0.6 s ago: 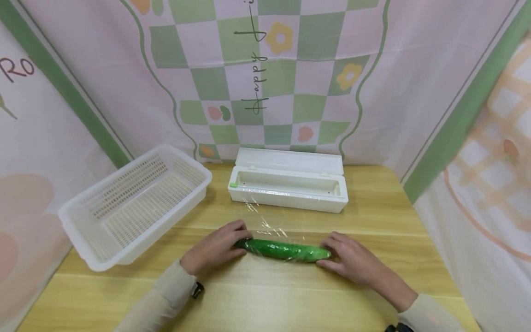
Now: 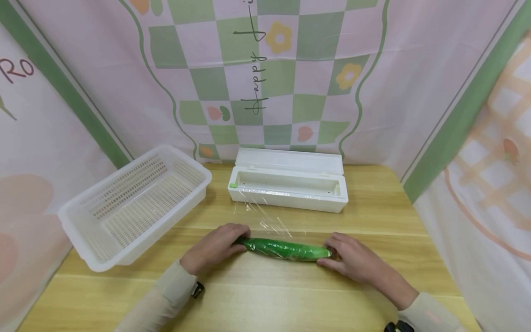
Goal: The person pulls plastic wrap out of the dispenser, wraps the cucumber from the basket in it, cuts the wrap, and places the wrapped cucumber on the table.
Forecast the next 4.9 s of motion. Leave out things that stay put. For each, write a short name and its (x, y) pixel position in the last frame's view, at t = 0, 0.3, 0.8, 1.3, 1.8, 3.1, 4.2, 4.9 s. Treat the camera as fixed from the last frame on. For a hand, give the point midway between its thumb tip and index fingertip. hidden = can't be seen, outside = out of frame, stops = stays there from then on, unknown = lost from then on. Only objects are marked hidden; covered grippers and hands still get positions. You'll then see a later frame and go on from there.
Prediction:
green cucumber: (285, 250) (285, 248) (286, 245) (285, 244) (285, 242) (285, 237) (284, 232) (283, 227)
clear plastic wrap sheet: (286, 227) (286, 226) (286, 224) (286, 222) (285, 221) (286, 217) (286, 214) (285, 211)
left hand: (259, 245) (259, 243) (260, 242) (260, 240) (260, 238) (282, 235) (283, 230) (284, 226)
right hand: (331, 257) (332, 257) (332, 250) (314, 247) (317, 244) (319, 241) (307, 233) (308, 228)

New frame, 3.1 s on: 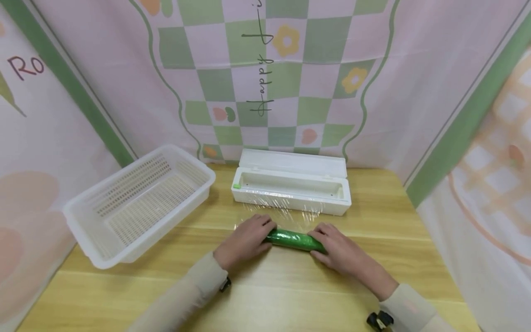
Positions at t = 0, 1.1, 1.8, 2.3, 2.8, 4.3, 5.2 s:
green cucumber: (288, 239) (287, 233) (286, 229) (286, 226) (286, 223) (287, 221) (288, 217)
clear plastic wrap sheet: (289, 219) (289, 216) (288, 213) (288, 211) (288, 209) stops
left hand: (285, 236) (286, 231) (287, 228) (286, 224) (286, 222) (290, 219) (292, 217)
right hand: (321, 243) (309, 235) (310, 230) (308, 227) (309, 224) (310, 222) (308, 219)

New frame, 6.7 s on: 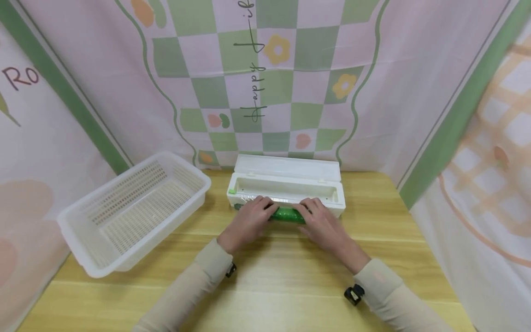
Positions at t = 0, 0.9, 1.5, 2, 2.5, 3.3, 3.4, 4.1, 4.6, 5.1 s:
green cucumber: (283, 214) (284, 210) (285, 207) (285, 203) (285, 193) (286, 183) (285, 182) (286, 198) (286, 221) (285, 229)
clear plastic wrap sheet: (285, 206) (283, 205) (284, 203) (282, 201) (280, 193) (278, 187) (277, 186) (278, 196) (279, 210) (280, 214)
left hand: (287, 212) (280, 205) (279, 202) (278, 198) (279, 189) (277, 177) (277, 176) (277, 196) (276, 221) (278, 226)
right hand: (306, 216) (305, 213) (312, 208) (312, 207) (314, 197) (317, 189) (317, 188) (317, 203) (313, 225) (311, 232)

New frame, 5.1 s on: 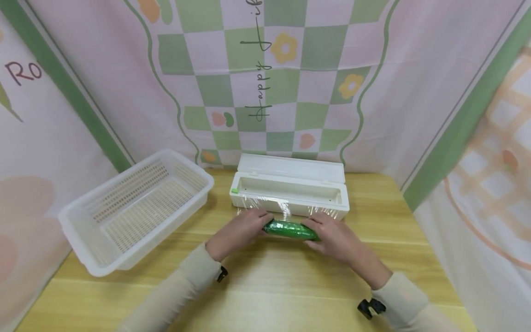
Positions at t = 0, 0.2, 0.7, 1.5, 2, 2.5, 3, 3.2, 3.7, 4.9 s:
clear plastic wrap sheet: (288, 215) (288, 215) (290, 215) (291, 214) (293, 214) (292, 213) (260, 212) stops
left hand: (281, 227) (281, 227) (281, 226) (281, 220) (281, 221) (257, 201) (248, 192) stops
right hand: (314, 233) (313, 233) (311, 231) (314, 228) (315, 228) (317, 223) (302, 213) (292, 210) (270, 200) (242, 188)

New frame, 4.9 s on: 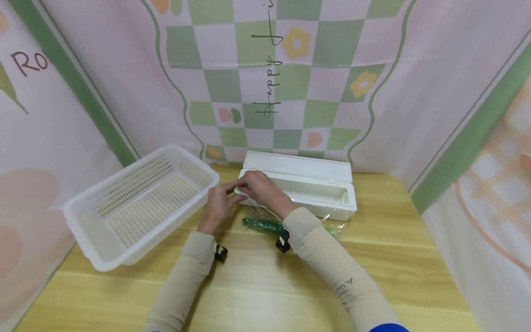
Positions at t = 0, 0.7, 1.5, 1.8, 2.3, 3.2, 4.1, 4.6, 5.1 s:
clear plastic wrap sheet: (269, 217) (269, 217) (269, 217) (269, 217) (269, 217) (269, 217) (269, 217) (286, 224) (293, 217)
small green slide cutter: (239, 188) (248, 191) (252, 192) (256, 192) (256, 191) (271, 193) (349, 202) stops
left hand: (255, 188) (253, 188) (253, 188) (254, 189) (253, 189) (256, 188) (257, 189) (252, 190) (272, 213)
right hand: (248, 186) (259, 190) (264, 191) (268, 192) (267, 191) (288, 194) (359, 206) (322, 234) (322, 232)

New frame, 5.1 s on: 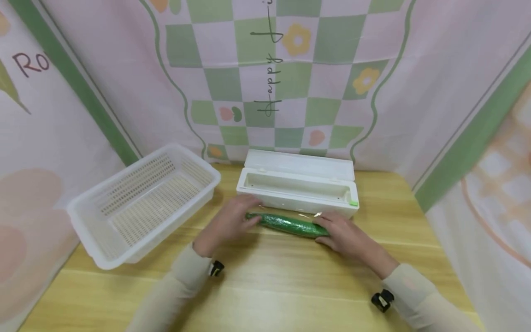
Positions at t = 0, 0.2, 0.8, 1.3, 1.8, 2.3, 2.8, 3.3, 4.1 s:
green cucumber: (291, 226) (293, 231) (294, 237) (293, 236) (292, 236) (292, 232) stops
clear plastic wrap sheet: (292, 218) (296, 224) (298, 227) (299, 230) (301, 232) stops
left hand: (273, 212) (284, 228) (287, 234) (288, 236) (293, 235) (294, 231) (297, 230) stops

